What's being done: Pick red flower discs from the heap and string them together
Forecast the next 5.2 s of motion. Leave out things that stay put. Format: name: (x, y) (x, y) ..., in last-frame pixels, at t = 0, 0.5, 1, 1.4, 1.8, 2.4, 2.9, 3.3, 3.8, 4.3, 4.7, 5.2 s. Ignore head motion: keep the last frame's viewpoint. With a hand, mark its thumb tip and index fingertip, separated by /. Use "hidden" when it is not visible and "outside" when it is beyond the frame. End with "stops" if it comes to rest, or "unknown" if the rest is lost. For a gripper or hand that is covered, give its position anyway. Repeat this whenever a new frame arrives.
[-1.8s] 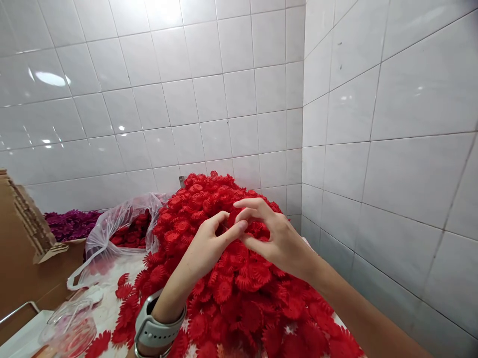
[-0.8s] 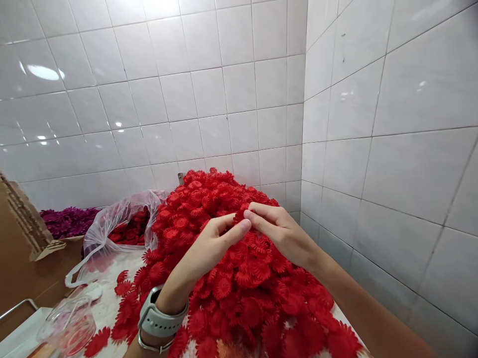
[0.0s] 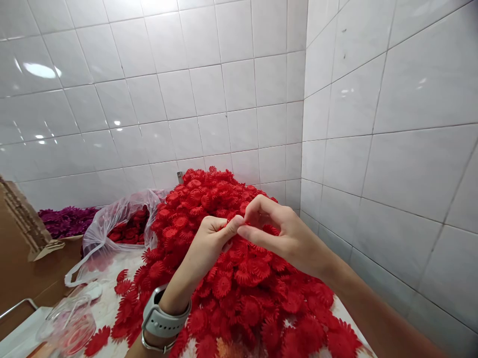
small stack of red flower discs: (236, 218) (234, 218) (225, 213) (234, 215) (241, 216) (238, 214) (237, 215) (233, 218) (235, 215) (242, 208) stops
left hand: (243, 210)/(221, 246) (247, 212)/(233, 237) (237, 211)/(231, 228) (243, 211)/(220, 236) (247, 218)/(233, 248) (230, 213)/(225, 224) (243, 221)/(236, 230) (225, 215)/(232, 218) (242, 222)/(236, 212) (243, 218)/(239, 206) (246, 219)/(243, 206) (241, 212)/(241, 211)
right hand: (240, 226)/(251, 232) (264, 193)/(268, 207) (253, 202)/(254, 210) (237, 221)/(241, 227) (245, 214)/(257, 224) (244, 214)/(250, 221) (239, 216)/(249, 227) (239, 221)/(257, 228) (237, 213)/(254, 228) (244, 202)/(255, 220) (243, 211)/(247, 213) (239, 214)/(243, 219)

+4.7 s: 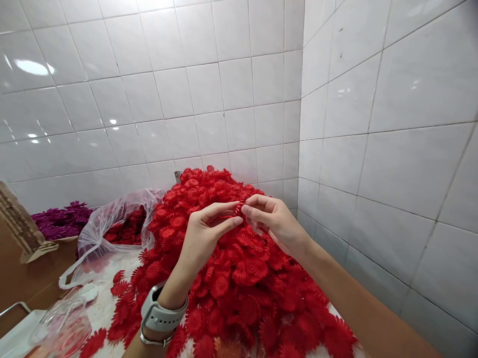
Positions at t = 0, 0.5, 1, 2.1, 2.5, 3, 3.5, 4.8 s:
small stack of red flower discs: (240, 210) (237, 208) (225, 213) (231, 213) (231, 212) (228, 217) (233, 214) (236, 213)
left hand: (244, 218)/(241, 206) (238, 211)/(238, 210) (225, 205)/(220, 214) (231, 210)/(236, 221) (232, 208)/(217, 239) (242, 216)/(239, 232) (236, 210)/(229, 235) (239, 217)/(240, 232)
right hand: (240, 210)/(244, 212) (237, 213)/(241, 218) (256, 195)/(269, 206) (238, 206)/(244, 223) (237, 211)/(246, 220) (247, 211)/(254, 214) (233, 217)/(240, 223) (241, 206)/(246, 216)

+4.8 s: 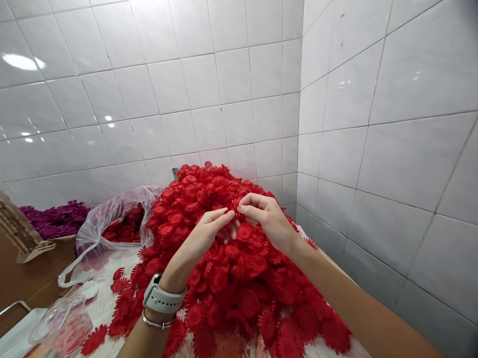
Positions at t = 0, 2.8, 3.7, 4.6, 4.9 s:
small stack of red flower discs: (234, 209) (237, 204) (237, 214) (213, 208) (227, 214)
left hand: (237, 212)/(238, 228) (224, 204)/(221, 202) (244, 220)/(245, 218) (215, 210)/(213, 212) (232, 215)/(230, 219)
right hand: (239, 201)/(243, 211) (240, 198)/(262, 214) (236, 209)/(251, 237) (240, 213)/(252, 219) (226, 214)/(239, 229)

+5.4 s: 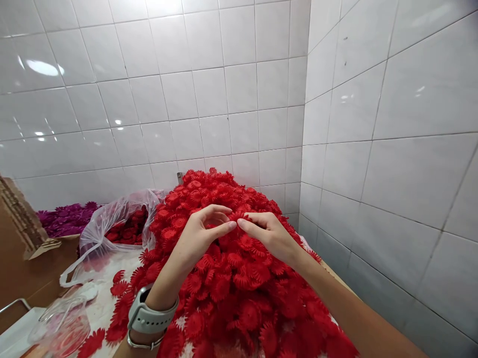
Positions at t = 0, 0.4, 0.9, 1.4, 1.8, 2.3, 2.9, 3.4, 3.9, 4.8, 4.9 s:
left hand: (238, 222)/(234, 218) (245, 226)/(245, 229) (226, 224)/(223, 222) (238, 220)/(240, 229) (239, 219)/(233, 219) (237, 219)/(237, 222) (240, 223)/(240, 222) (238, 224)/(241, 221) (235, 219)/(236, 224) (234, 219)/(236, 224) (227, 215)/(228, 218)
right hand: (237, 220)/(256, 234) (240, 220)/(254, 243) (247, 208)/(253, 223) (238, 218)/(239, 207) (239, 217)/(260, 230) (241, 212)/(258, 233) (237, 215)/(251, 229) (239, 220)/(255, 234) (240, 219)/(255, 239) (240, 218)/(255, 235) (242, 211)/(258, 230)

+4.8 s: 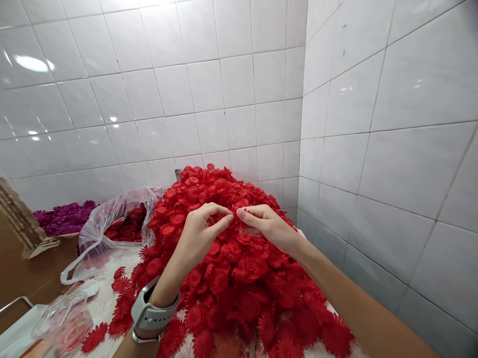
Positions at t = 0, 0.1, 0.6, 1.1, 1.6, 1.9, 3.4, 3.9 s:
left hand: (231, 214)/(233, 219) (224, 210)/(225, 213) (233, 214)/(231, 217) (233, 214)/(230, 217) (238, 212)/(235, 220) (237, 215)/(230, 220) (197, 204)/(197, 201) (152, 274)/(161, 258)
right hand: (235, 212)/(252, 229) (238, 206)/(255, 224) (240, 199)/(254, 216) (240, 207)/(240, 211) (233, 211)/(239, 216) (232, 216)/(237, 221) (244, 206)/(240, 211) (252, 207)/(245, 237)

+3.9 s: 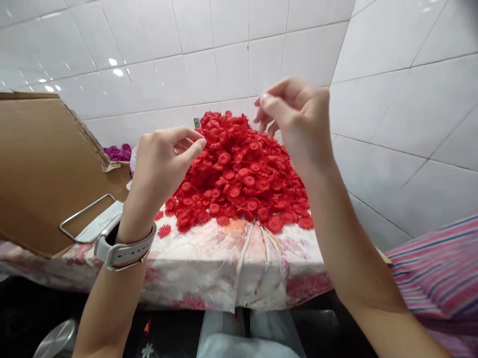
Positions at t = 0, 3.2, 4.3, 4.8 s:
left hand: (206, 140)/(206, 145) (172, 164)/(170, 161) (167, 163)/(164, 160) (165, 157)/(163, 154)

